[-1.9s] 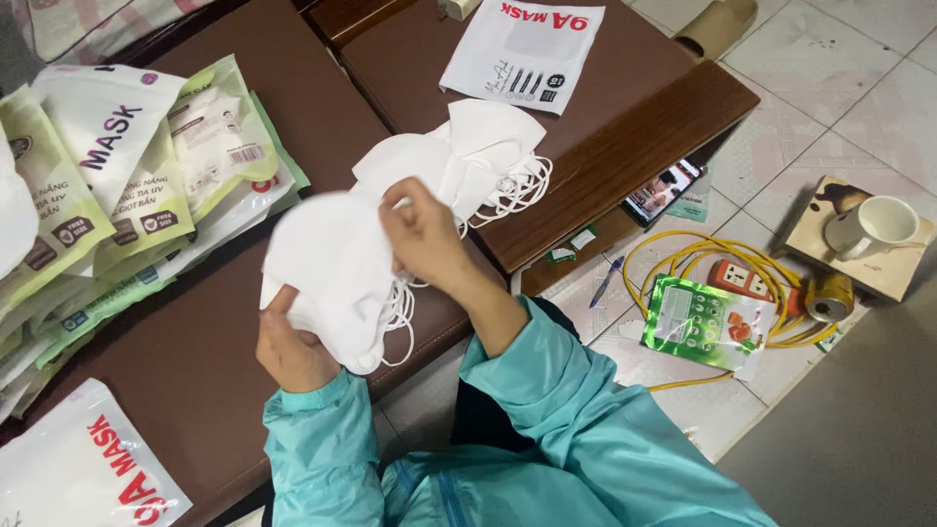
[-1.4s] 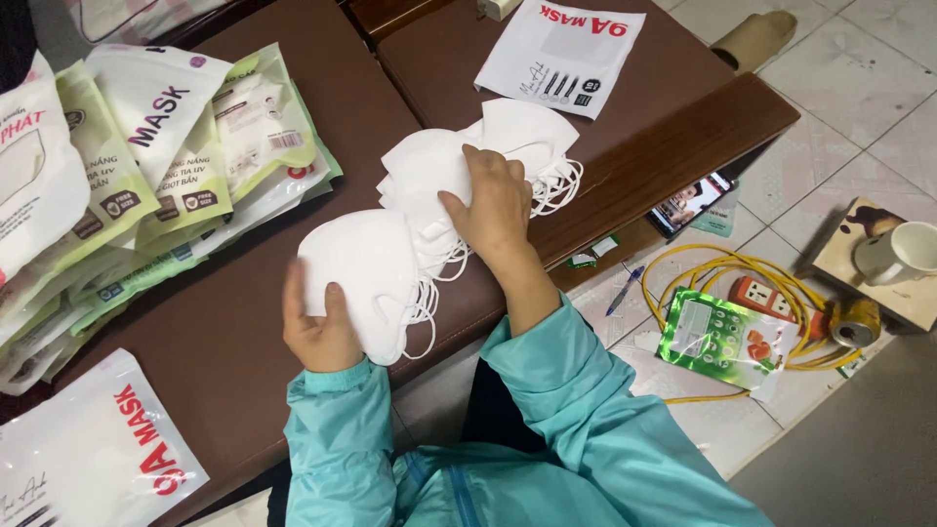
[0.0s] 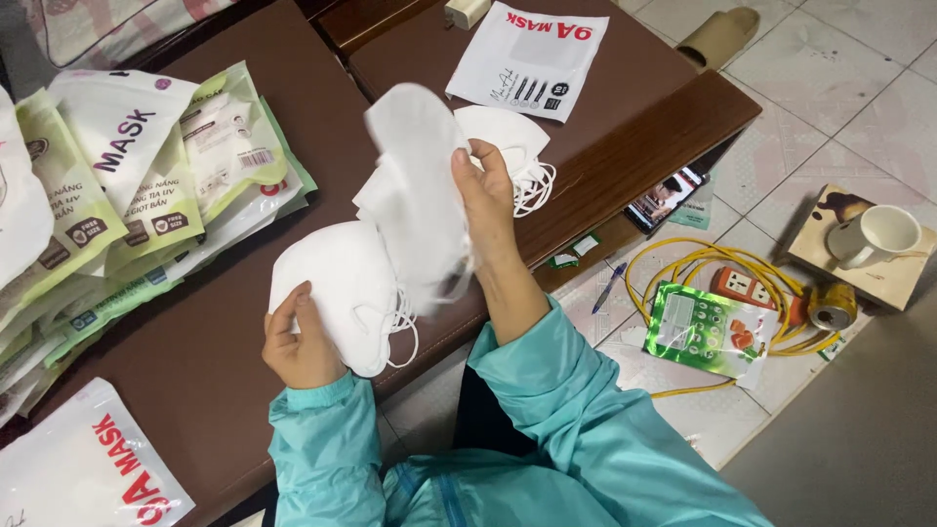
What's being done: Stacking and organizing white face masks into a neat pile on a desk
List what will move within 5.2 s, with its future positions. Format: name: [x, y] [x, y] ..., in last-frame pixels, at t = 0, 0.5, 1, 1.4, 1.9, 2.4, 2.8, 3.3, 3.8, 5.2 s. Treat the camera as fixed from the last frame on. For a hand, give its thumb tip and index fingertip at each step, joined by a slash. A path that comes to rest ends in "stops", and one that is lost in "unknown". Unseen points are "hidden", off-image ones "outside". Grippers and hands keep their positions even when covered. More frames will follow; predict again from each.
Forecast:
white face mask: [417, 183] [332, 275] hidden hidden hidden hidden hidden hidden hidden hidden
white face mask: hidden hidden [383, 206] [338, 294] hidden hidden hidden hidden hidden hidden
white face mask: hidden hidden hidden hidden [404, 198] [336, 284] hidden hidden hidden hidden
white face mask: hidden hidden hidden hidden hidden hidden [405, 199] [400, 193] [369, 204] hidden
right hand: [463, 152]/[465, 146] [374, 220]/[375, 212] [439, 167]/[444, 162] [399, 199]/[403, 188] [427, 194]/[434, 180] [349, 256]/[352, 239] [429, 212]/[443, 161] [425, 198]/[457, 139] [415, 181]/[421, 170] [414, 215]/[433, 166]

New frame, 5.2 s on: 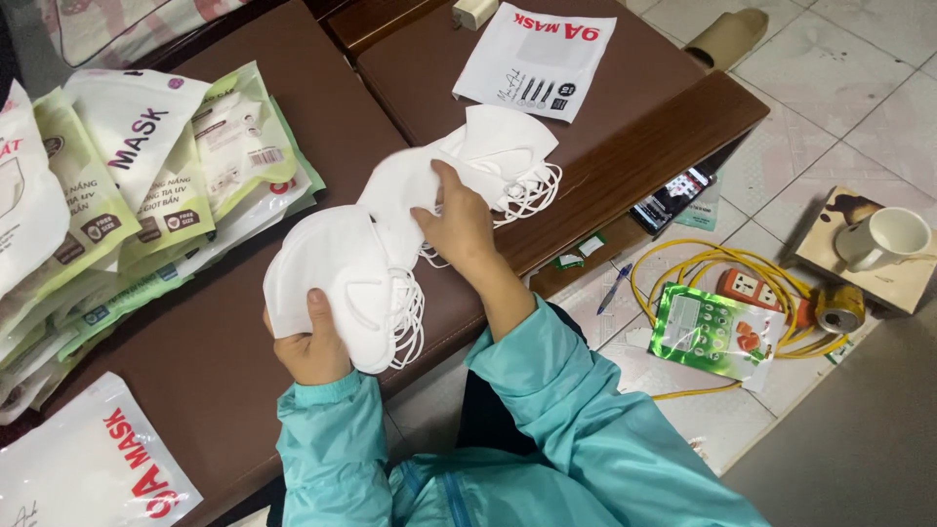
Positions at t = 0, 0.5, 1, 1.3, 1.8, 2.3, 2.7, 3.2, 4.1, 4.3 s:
stack of white face masks: [337, 285] [337, 291] [327, 284] [335, 282] [380, 272] [394, 250] [400, 258] [404, 263] [351, 302] [333, 286]
white face mask: [401, 198] [341, 261] hidden hidden hidden hidden hidden hidden hidden hidden
white face mask: hidden [440, 202] [440, 202] [433, 212] [361, 272] hidden hidden hidden hidden hidden
left hand: [320, 285]/[293, 277] [281, 289]/[309, 269] [321, 288]/[289, 282] [322, 289]/[286, 284] [330, 287]/[288, 277] [320, 290]/[291, 291] [283, 305]/[307, 298] [309, 295]/[306, 294] [352, 241]/[343, 228] [349, 221]/[347, 201]
right hand: [418, 213]/[437, 165] [374, 245]/[366, 223] [462, 196]/[479, 150] [459, 200]/[464, 188] [388, 227]/[386, 180] [384, 223]/[380, 177] [377, 232]/[372, 185] [387, 219]/[391, 183] [384, 226]/[411, 166] [431, 158]/[467, 91]

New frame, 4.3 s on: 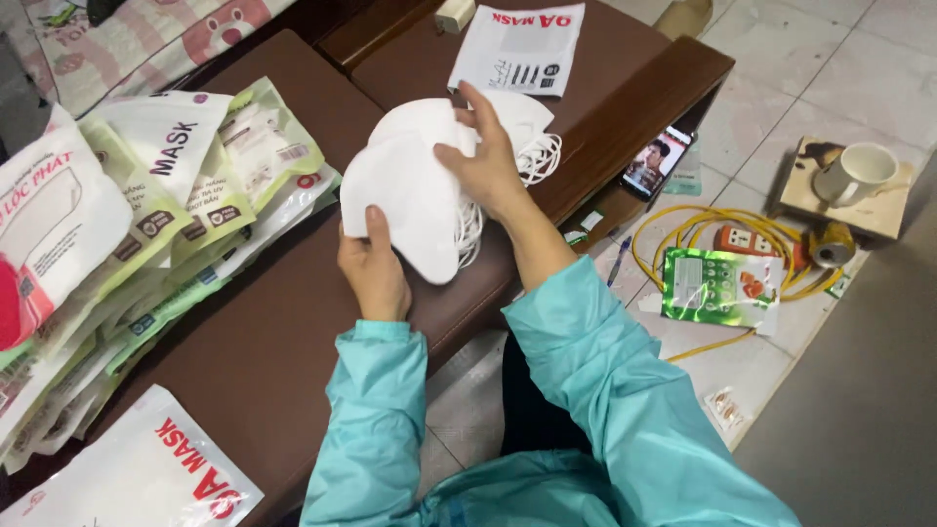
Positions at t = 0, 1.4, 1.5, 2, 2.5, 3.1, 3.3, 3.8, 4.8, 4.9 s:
stack of white face masks: [410, 190] [449, 155] stops
white face mask: hidden [419, 141] [402, 160] [375, 251] hidden hidden hidden hidden hidden hidden
white face mask: hidden hidden hidden hidden [432, 171] [366, 216] [369, 245] hidden hidden hidden
left hand: [371, 210]/[365, 196] [350, 251]/[346, 240] [339, 246]/[347, 238] [358, 256]/[294, 241] [364, 263]/[359, 247] [334, 249]/[347, 240] [350, 250]/[337, 242] [359, 262]/[353, 248] stops
right hand: [437, 149]/[462, 84] [466, 112]/[472, 104] [436, 133]/[442, 127] [447, 158]/[463, 119] [456, 168]/[464, 131] [400, 189]/[396, 184] [403, 198]/[400, 189] [461, 169]/[468, 132] [458, 164]/[468, 118] [460, 161]/[467, 121]

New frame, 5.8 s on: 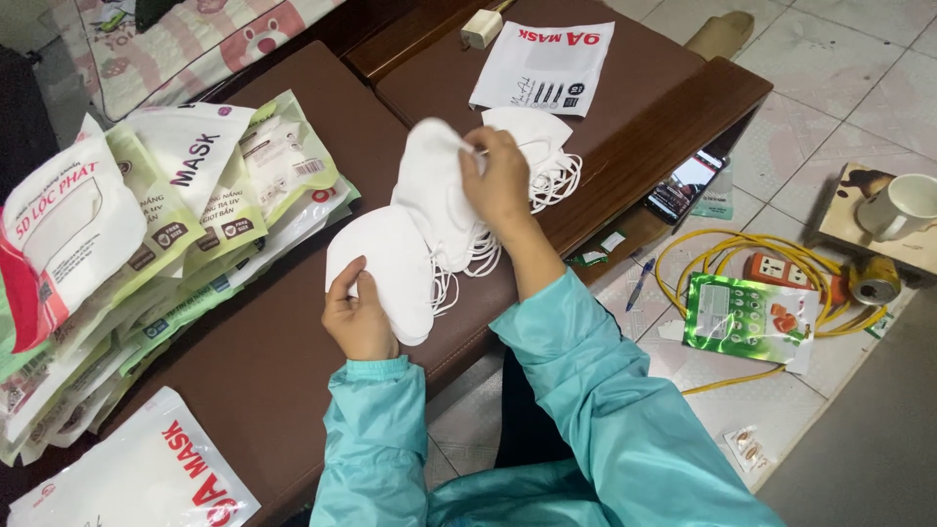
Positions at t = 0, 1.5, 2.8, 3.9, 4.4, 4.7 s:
white face mask: hidden [409, 214] [388, 267] hidden hidden hidden
white face mask: hidden hidden [429, 149] [384, 264] hidden hidden
white face mask: hidden hidden hidden [443, 194] [402, 213] [383, 257]
left hand: [364, 278]/[361, 264] [362, 273]/[322, 252] [356, 269]/[354, 259] [357, 264]/[345, 260] [330, 262]/[342, 257] [372, 268]/[304, 257]
right hand: [461, 157]/[464, 143] [441, 169]/[444, 156] [459, 142]/[460, 138] [470, 183]/[480, 151] [427, 174]/[432, 166] [426, 182]/[426, 167]

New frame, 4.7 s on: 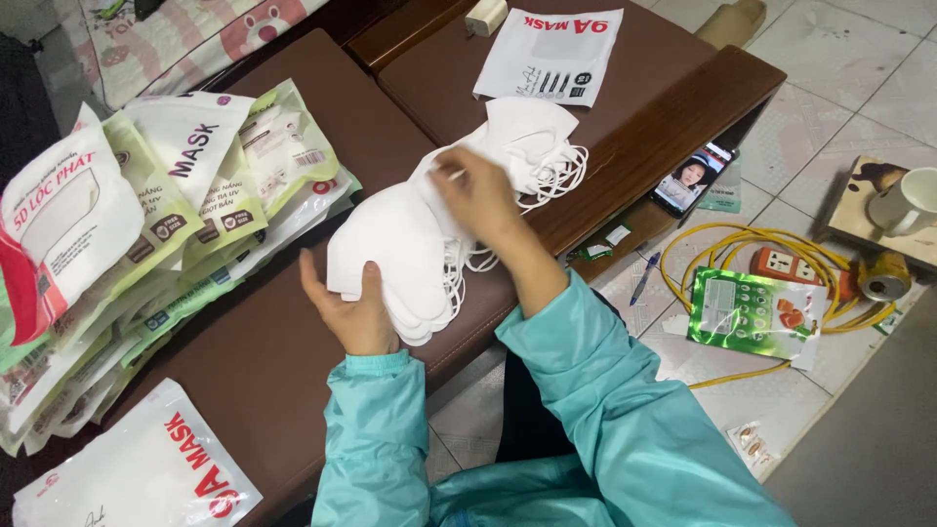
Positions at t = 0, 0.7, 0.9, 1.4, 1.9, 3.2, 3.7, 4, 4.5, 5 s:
white face mask: hidden [450, 188] [453, 142] [392, 255] hidden hidden hidden hidden hidden hidden
white face mask: hidden hidden hidden hidden hidden [397, 226] [395, 256] hidden hidden hidden
white face mask: hidden hidden hidden hidden hidden hidden [450, 184] [448, 183] [453, 149] [392, 254]
left hand: [377, 263]/[308, 252] [373, 264]/[364, 251] [369, 264]/[361, 253] [371, 255]/[365, 253] [375, 255]/[365, 250] [347, 254]/[363, 249] [371, 254]/[365, 251] [371, 253]/[362, 247] [366, 255]/[362, 252] [374, 257]/[365, 253]
right hand: [432, 175]/[432, 159] [476, 169]/[480, 160] [490, 121]/[499, 111] [400, 209]/[400, 180] [472, 187]/[477, 147] [438, 158]/[437, 148] [478, 172]/[492, 134] [479, 177]/[492, 147] [504, 111]/[507, 109] [432, 174]/[435, 153]

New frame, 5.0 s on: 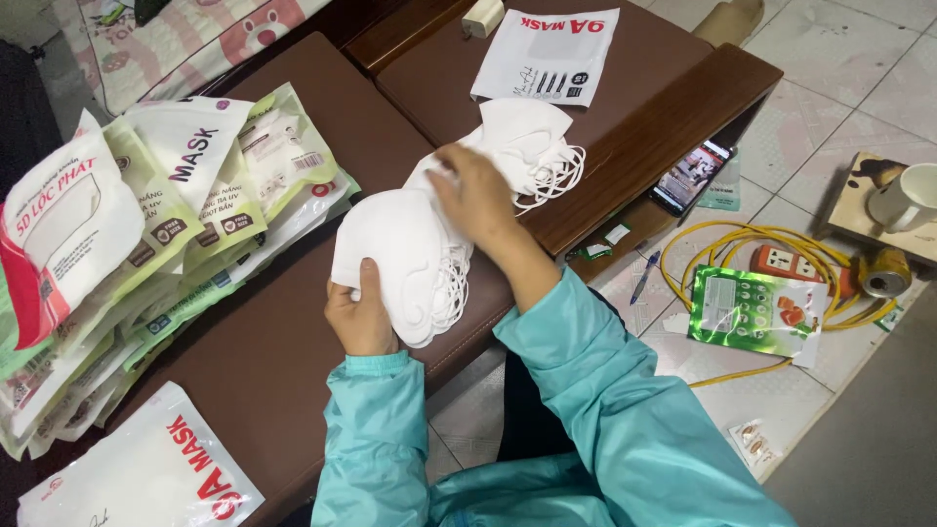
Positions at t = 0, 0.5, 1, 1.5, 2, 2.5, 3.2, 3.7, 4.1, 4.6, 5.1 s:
small stack of white face masks: [395, 262] [392, 260] [383, 262] [392, 261] [395, 263] [393, 277] [389, 273] [384, 280] [387, 264] [347, 270] [351, 272]
white face mask: hidden [445, 185] [431, 166] [384, 255] hidden hidden hidden hidden hidden hidden hidden
white face mask: hidden hidden hidden hidden [439, 182] [411, 154] [388, 250] [409, 204] [379, 249] hidden hidden
bunch of white face masks: hidden hidden hidden hidden hidden hidden hidden hidden hidden [410, 267] [409, 239]
left hand: [373, 260]/[364, 256] [372, 262]/[352, 254] [353, 262]/[346, 257] [366, 262]/[322, 251] [376, 271]/[373, 258] [367, 265]/[369, 255] [334, 258]/[359, 255] [340, 265]/[360, 266] [374, 255]/[335, 258] [332, 281]/[324, 268] [334, 277]/[330, 265]
right hand: [430, 176]/[433, 155] [470, 185]/[477, 160] [454, 147]/[473, 109] [453, 166]/[455, 138] [457, 180]/[484, 114] [458, 136]/[460, 132] [413, 226]/[405, 192] [428, 175]/[427, 158] [398, 224]/[394, 195] [404, 206]/[428, 173] [393, 220]/[406, 150]

